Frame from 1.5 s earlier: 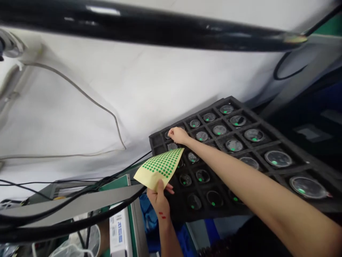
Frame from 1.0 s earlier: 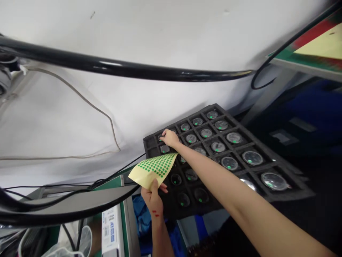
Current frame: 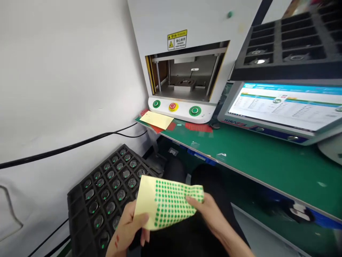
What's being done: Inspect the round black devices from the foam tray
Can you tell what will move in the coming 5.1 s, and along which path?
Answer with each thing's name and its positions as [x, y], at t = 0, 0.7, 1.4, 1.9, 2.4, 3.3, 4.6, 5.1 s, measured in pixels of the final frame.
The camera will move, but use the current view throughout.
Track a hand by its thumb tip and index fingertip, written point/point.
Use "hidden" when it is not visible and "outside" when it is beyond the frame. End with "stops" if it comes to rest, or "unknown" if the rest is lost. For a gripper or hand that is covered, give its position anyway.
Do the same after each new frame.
yellow sheet of green dot stickers: [168, 203] [176, 131] [174, 126] stops
black foam tray of round devices: [107, 196] [107, 196] [122, 193] [121, 194] [139, 199] [150, 201] [221, 217] [222, 215]
left hand: [151, 213]/[159, 212] [121, 212]/[126, 210] [80, 228]/[74, 228] [75, 223]/[72, 227] [87, 203]/[89, 207] [112, 170]/[111, 174] [183, 166]/[175, 170] [215, 122]/[216, 121]
right hand: [183, 204]/[181, 202] [184, 123]/[190, 121] [148, 173]/[151, 174] [141, 171]/[146, 175] [169, 186]/[174, 188] [199, 221]/[200, 222] unknown

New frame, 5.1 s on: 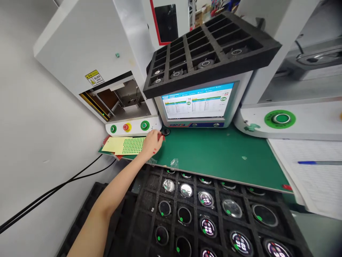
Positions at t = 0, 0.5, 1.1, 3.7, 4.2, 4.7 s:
round black watch body: [165, 131] [169, 138] [149, 196] [140, 256] stops
round black watch body: hidden hidden hidden outside outside [109, 243]
left hand: [160, 138]/[160, 136] [167, 134]/[170, 135] [144, 191]/[152, 189] [104, 253]/[107, 250] outside [106, 245]/[122, 226]

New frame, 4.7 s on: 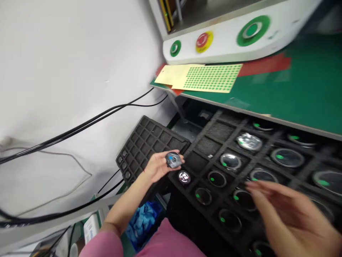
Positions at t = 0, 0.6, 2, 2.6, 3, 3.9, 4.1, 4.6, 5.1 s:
round black watch body: [173, 160] [301, 194] outside outside outside outside outside outside outside
clear film with blue tab: [173, 159] [260, 190] outside [332, 212] [331, 213] [321, 209] [314, 207] [310, 204] [300, 199]
left hand: [165, 159]/[175, 151] [263, 188]/[275, 181] [331, 207]/[321, 199] [316, 201]/[303, 199] [329, 208]/[300, 202] [334, 214]/[302, 191] [324, 208]/[292, 188] [333, 199]/[268, 171] [305, 180]/[254, 167]

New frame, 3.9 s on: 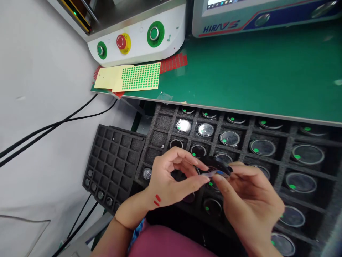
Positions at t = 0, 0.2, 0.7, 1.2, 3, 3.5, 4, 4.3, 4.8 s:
round black watch body: [216, 166] [213, 166] [218, 167] [217, 165] [219, 159] [239, 135] [261, 109] [275, 93] [284, 92]
round black watch body: hidden hidden hidden hidden hidden [89, 193] [84, 175] [97, 158] [201, 161]
clear film with blue tab: [214, 173] [213, 172] [210, 172] [206, 170] [207, 95] stops
left hand: [211, 180]/[198, 168] [210, 175]/[196, 167] [210, 169]/[184, 158] [198, 159]/[179, 156] [126, 116]/[122, 107] [94, 185]/[91, 184] [89, 173]/[86, 175] [95, 160]/[98, 156] [190, 163]/[208, 150]
right hand: [212, 175]/[225, 172] [210, 175]/[222, 171] [212, 174]/[226, 174] [215, 172]/[227, 172] [225, 157]/[223, 153] unknown

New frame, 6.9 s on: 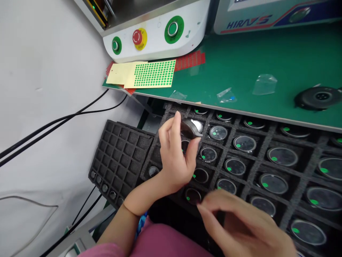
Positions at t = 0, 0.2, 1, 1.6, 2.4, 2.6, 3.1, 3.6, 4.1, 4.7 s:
round black watch body: [190, 128] [207, 140] [236, 168] [231, 177] [238, 186] [236, 185] [228, 156] [222, 168] [244, 181] [244, 179]
small red tape strip: hidden hidden [251, 146] [258, 192] [247, 196] [238, 181] [220, 151] [220, 166] hidden hidden
left hand: [199, 140]/[184, 111] [199, 138]/[209, 126] [240, 198]/[240, 155] [233, 213]/[238, 162] [236, 212]/[266, 168] [233, 207]/[266, 169] [211, 164]/[236, 149] [226, 171]/[225, 174] [244, 192]/[247, 175] [244, 190]/[251, 171]
right hand: [200, 203]/[205, 213] [259, 198]/[267, 207] [240, 165]/[247, 151] [253, 185]/[252, 197] [244, 191]/[246, 215] [245, 190]/[250, 216] [261, 175]/[268, 199] [233, 169]/[218, 155] [238, 170]/[237, 174] [238, 175]/[238, 172]

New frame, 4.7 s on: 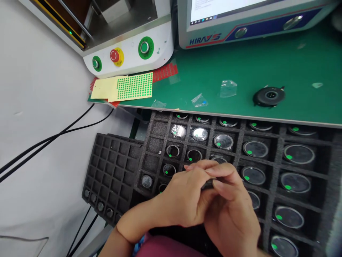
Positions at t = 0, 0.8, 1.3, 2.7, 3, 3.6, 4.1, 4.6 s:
round black watch body: [269, 96] [269, 96] [269, 96] [269, 96] [269, 96] [269, 96] [274, 101] [270, 176]
round black watch body: [208, 184] [190, 87] [188, 80] stops
small red tape strip: hidden hidden hidden hidden hidden hidden outside [293, 133]
left hand: [218, 192]/[223, 173] [195, 89]/[194, 92] [193, 92]/[206, 69] [255, 99]/[293, 79] [279, 97]/[304, 83] [298, 96]/[276, 79] [271, 111]/[292, 88] [294, 216]/[331, 160]
right hand: [211, 179]/[209, 176] [269, 146]/[265, 137] [223, 154]/[221, 153] [220, 164]/[228, 162] [222, 167]/[228, 167] [281, 175]/[305, 179] outside [292, 171]/[277, 137]

